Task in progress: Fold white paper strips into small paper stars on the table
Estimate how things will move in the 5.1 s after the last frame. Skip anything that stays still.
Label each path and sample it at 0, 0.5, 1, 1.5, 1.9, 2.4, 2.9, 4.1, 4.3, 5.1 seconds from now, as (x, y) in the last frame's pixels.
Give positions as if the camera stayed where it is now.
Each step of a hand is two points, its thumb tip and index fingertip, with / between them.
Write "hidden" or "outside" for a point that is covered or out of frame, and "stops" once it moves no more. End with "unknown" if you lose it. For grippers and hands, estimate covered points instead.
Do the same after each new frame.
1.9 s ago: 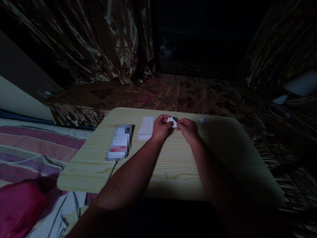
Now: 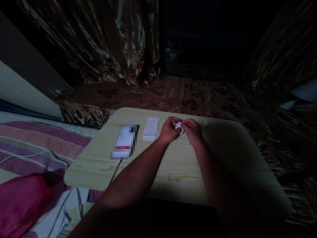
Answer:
left hand: (182, 130)/(178, 121) (180, 127)/(178, 123) stops

